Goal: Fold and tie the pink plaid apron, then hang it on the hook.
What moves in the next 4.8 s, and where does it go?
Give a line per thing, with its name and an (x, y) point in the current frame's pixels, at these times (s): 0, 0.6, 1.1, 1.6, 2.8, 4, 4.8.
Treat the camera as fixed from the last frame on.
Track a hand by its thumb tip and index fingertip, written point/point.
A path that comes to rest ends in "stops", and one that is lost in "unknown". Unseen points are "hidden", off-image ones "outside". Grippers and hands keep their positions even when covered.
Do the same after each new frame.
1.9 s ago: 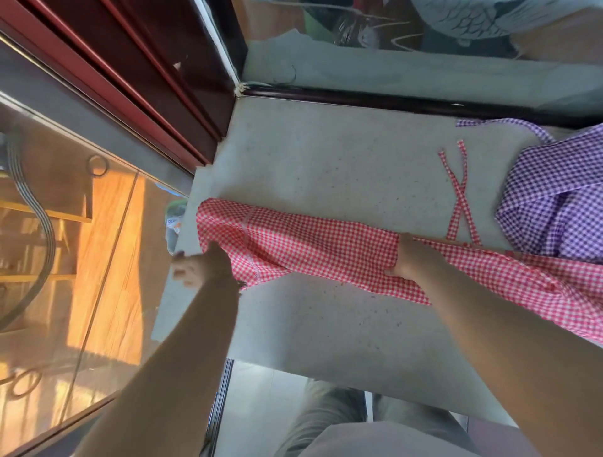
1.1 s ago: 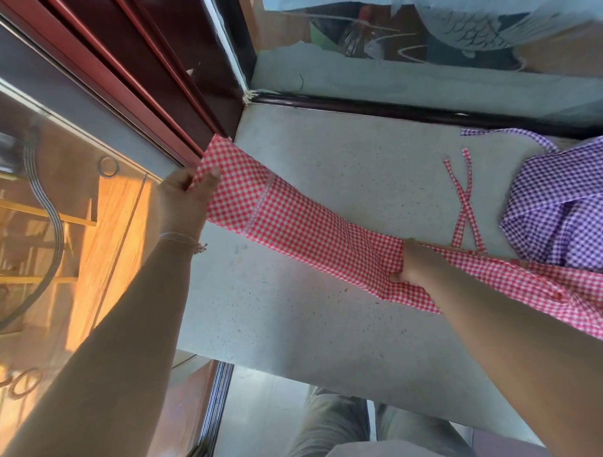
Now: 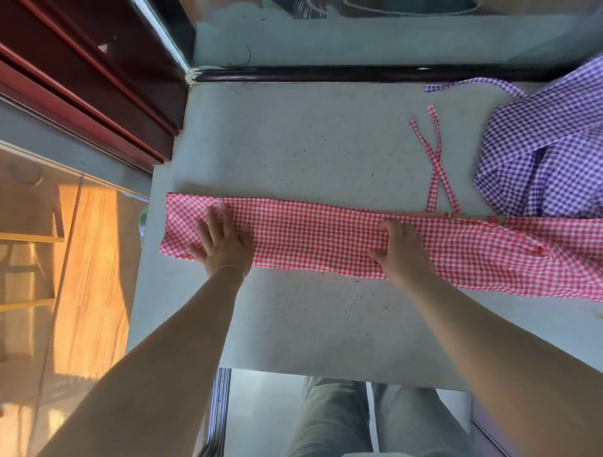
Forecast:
pink plaid apron: (363, 243) (440, 251) (442, 248) (454, 248) (450, 250) (405, 250) (385, 249)
left hand: (245, 225)/(224, 205) (399, 262)/(401, 240) (520, 281)/(525, 249) (543, 269)/(530, 234) (535, 275)/(532, 227) (377, 203)/(406, 220) (378, 231)/(378, 233)
right hand: (368, 248)/(381, 226) (495, 288)/(496, 263) (570, 268)/(584, 255) (571, 247)/(579, 246) outside (425, 288)/(447, 244) (426, 238)/(422, 218)

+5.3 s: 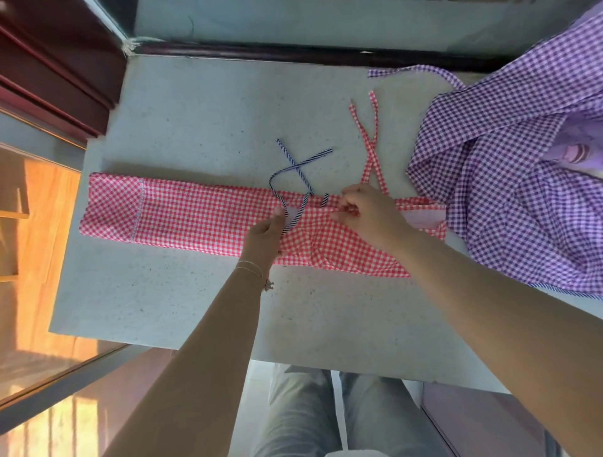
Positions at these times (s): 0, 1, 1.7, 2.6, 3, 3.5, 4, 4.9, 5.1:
pink plaid apron: (297, 236) (310, 235) (267, 225) (266, 217) (257, 214) (257, 206) (236, 198) (319, 238) (320, 239)
left hand: (283, 206)/(291, 234) (294, 222)/(291, 198) (339, 274)/(315, 219) (268, 243)/(238, 221) (229, 218)/(230, 220) (175, 183)/(175, 176) (191, 173)/(196, 173) (303, 264)/(308, 234) (309, 272)/(313, 243)
right hand: (329, 213)/(338, 212) (348, 239)/(349, 207) (353, 238)/(352, 208) (290, 248)/(285, 225) (282, 248)/(286, 223) unknown

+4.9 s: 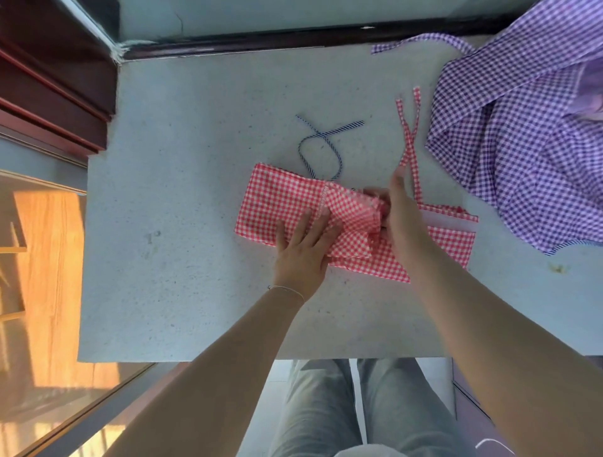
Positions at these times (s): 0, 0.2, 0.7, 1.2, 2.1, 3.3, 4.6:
pink plaid apron: (351, 224) (351, 225) (354, 223) (356, 220) (356, 224) (362, 234) (370, 237)
left hand: (336, 254)/(337, 222) (343, 261)/(342, 231) (349, 266)/(349, 243) (350, 270)/(361, 240) (356, 263)/(363, 243) (359, 251)/(351, 234) (357, 285)/(349, 249)
right hand: (370, 175)/(357, 197) (352, 204)/(367, 197) (370, 200)/(378, 200) (371, 198)/(377, 208) (392, 240)/(376, 222) (377, 217)/(359, 204) (430, 292)/(393, 242)

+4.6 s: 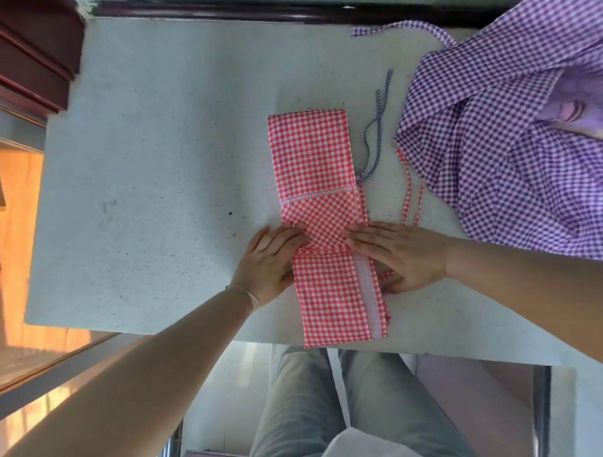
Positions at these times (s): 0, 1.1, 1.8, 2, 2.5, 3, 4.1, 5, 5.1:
pink plaid apron: (326, 226) (314, 203) (327, 202) (317, 202) (319, 197) (310, 186) (327, 188) (322, 217) (327, 213)
left hand: (307, 273)/(304, 237) (289, 210)/(283, 221) (324, 215)/(323, 184) (309, 211)/(316, 191) (300, 229)/(297, 205) (282, 173)/(273, 183) (314, 171)/(306, 161) (335, 208)/(320, 199) (344, 201)/(326, 191)
right hand: (378, 287)/(348, 234) (336, 203)/(345, 197) (348, 201)/(345, 181) (331, 262)/(330, 214) (343, 238)/(337, 189) (328, 175)/(334, 172) (322, 163)/(346, 170) (332, 191)/(345, 176) (340, 180)/(357, 165)

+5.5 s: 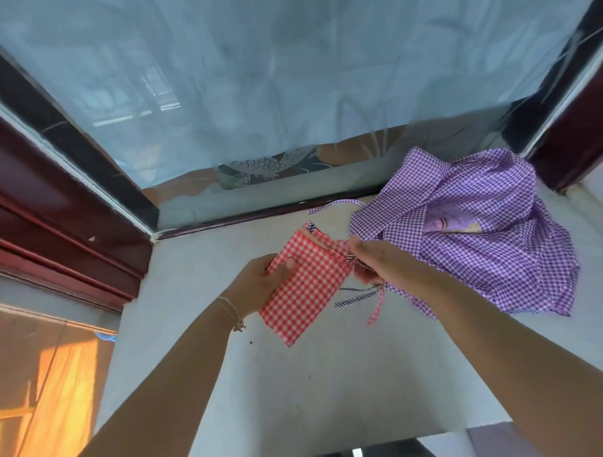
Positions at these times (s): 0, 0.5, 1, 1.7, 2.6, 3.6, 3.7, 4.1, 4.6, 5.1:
pink plaid apron: (304, 283) (349, 258) (375, 220) (362, 199) (386, 189) (368, 215) (369, 221) (366, 219) (327, 180) (357, 190)
left hand: (302, 258)/(302, 269) (336, 241)/(335, 239) (358, 227)/(331, 215) (317, 211)/(323, 202) (349, 193)/(332, 186) (348, 191)/(339, 189) (346, 193)/(337, 199) (334, 194)/(324, 209) (285, 183)/(305, 191) (332, 173)/(365, 181)
right hand: (345, 239)/(356, 278) (414, 179)/(414, 206) (465, 125)/(462, 163) (413, 264)/(431, 262) (429, 144)/(443, 164) (414, 140)/(417, 153) (432, 110)/(427, 133) (442, 113)/(440, 141) (375, 230)/(385, 257) (397, 184)/(402, 213)

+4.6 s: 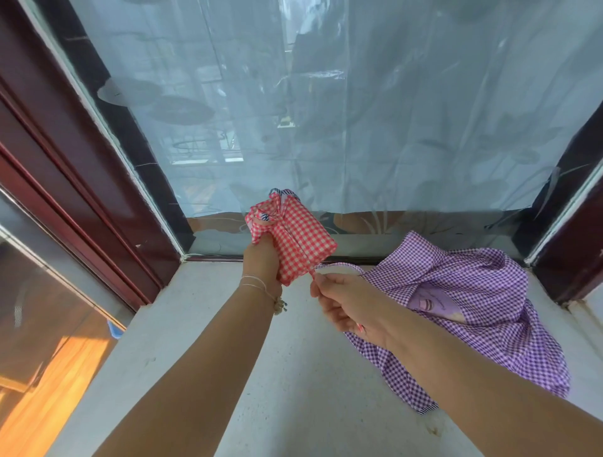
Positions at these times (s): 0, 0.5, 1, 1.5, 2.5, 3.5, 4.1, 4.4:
pink plaid apron: (292, 236) (300, 245) (322, 265) (319, 275) (302, 288) (301, 265) (343, 315) (341, 312)
left hand: (269, 233)/(282, 241) (292, 231)/(310, 241) (308, 260)/(325, 245) (316, 255)/(329, 248) (305, 268)/(306, 262) (283, 250)/(285, 251) (355, 294)/(346, 265) (336, 263)/(334, 271)
right hand: (313, 277)/(313, 298) (322, 246)/(324, 267) (335, 244)/(323, 243) (352, 216)/(332, 216) (326, 273)/(335, 259) (342, 262)/(342, 267) (319, 253)/(330, 273) (338, 215)/(327, 231)

